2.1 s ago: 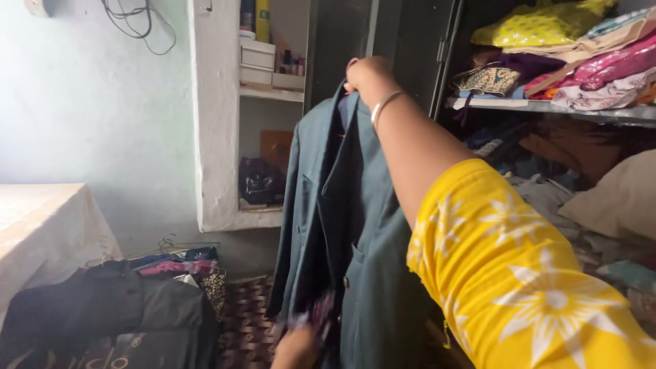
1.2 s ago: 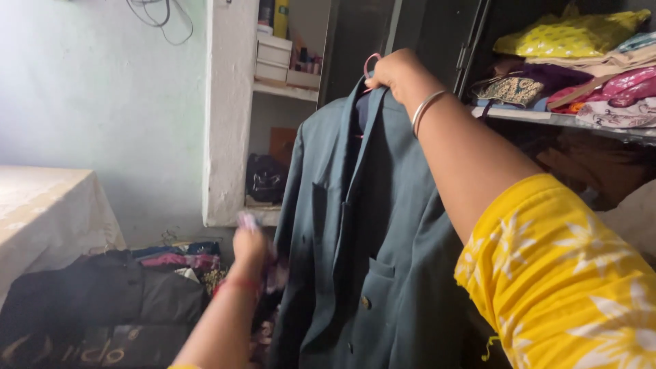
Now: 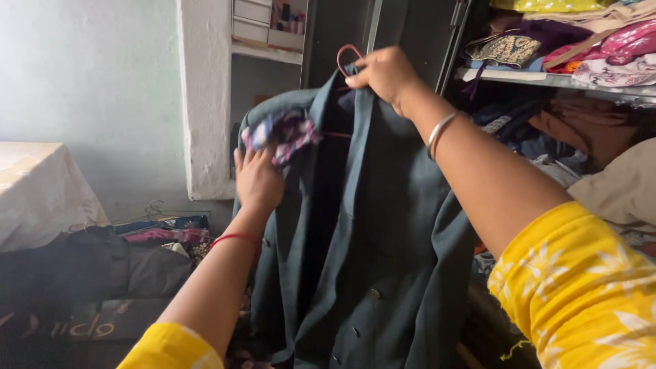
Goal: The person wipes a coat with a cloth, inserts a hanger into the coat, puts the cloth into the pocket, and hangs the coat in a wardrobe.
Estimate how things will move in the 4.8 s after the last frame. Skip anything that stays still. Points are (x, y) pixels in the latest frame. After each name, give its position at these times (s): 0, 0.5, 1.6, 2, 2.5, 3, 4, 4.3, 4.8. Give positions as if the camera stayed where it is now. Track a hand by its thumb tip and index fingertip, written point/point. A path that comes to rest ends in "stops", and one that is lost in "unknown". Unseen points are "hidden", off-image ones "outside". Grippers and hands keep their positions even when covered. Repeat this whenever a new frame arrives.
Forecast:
dark teal coat: (354, 231) (361, 255) (411, 244) (378, 237) (330, 249) (324, 282) (301, 293) (293, 257) (291, 132)
pink hanger: (345, 84) (376, 110) outside (382, 70) (332, 154) (307, 200) (289, 233) (280, 205) (270, 84)
blue and pink patterned cloth: (282, 136) (202, 156) (126, 113) (276, 91) (270, 194) (265, 263) (258, 279) (256, 255) (238, 137)
left hand: (275, 162)/(274, 136) (210, 167)/(179, 146) (317, 73)/(281, 26) (307, 109)/(278, 92) (275, 172)/(261, 154) (278, 223)/(287, 198) (271, 250)/(272, 247) (264, 233)/(265, 231) (248, 121)/(247, 117)
right hand: (351, 84)/(351, 69) (369, 113)/(372, 105) outside (378, 62)/(399, 25) (327, 147)/(340, 128) (303, 198)/(307, 189) (287, 234)/(289, 225) (279, 207)/(282, 201) (271, 87)/(273, 85)

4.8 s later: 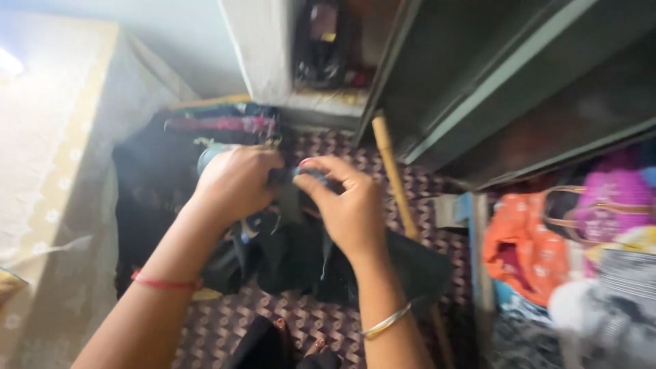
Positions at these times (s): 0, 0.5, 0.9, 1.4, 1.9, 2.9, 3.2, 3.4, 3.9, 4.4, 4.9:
blue and pink patterned cloth: (256, 223) (151, 206) hidden hidden hidden hidden hidden hidden hidden hidden hidden

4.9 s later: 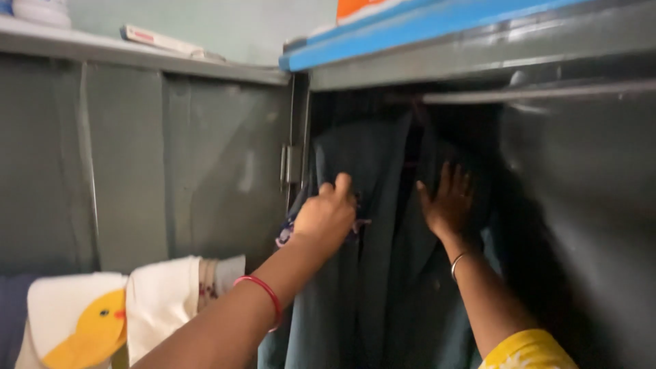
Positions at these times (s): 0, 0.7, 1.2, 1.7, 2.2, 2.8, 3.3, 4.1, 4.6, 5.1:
dark teal coat: (390, 256) (371, 230) (366, 255) (359, 250) (360, 251) (389, 262) (370, 256) (366, 246) (355, 253) (337, 251)
blue and pink patterned cloth: (323, 225) (289, 312) outside outside outside outside outside (288, 366) outside (336, 348)
left hand: (346, 213)/(342, 201) (338, 302)/(326, 301) (305, 339)/(244, 324) (289, 365)/(236, 351) (296, 359)/outside outside outside (342, 349)/(339, 316) (324, 349)/(314, 324) (338, 346)/(336, 321)
right hand: (418, 184)/(448, 165) (429, 258)/(447, 252) (413, 323)/(415, 329) (375, 321)/(370, 316) (363, 329)/(360, 319) (438, 291)/(451, 278) (383, 326)/(391, 314) (382, 282)/(391, 272) (351, 300)/(367, 275) (393, 287)/(403, 279)

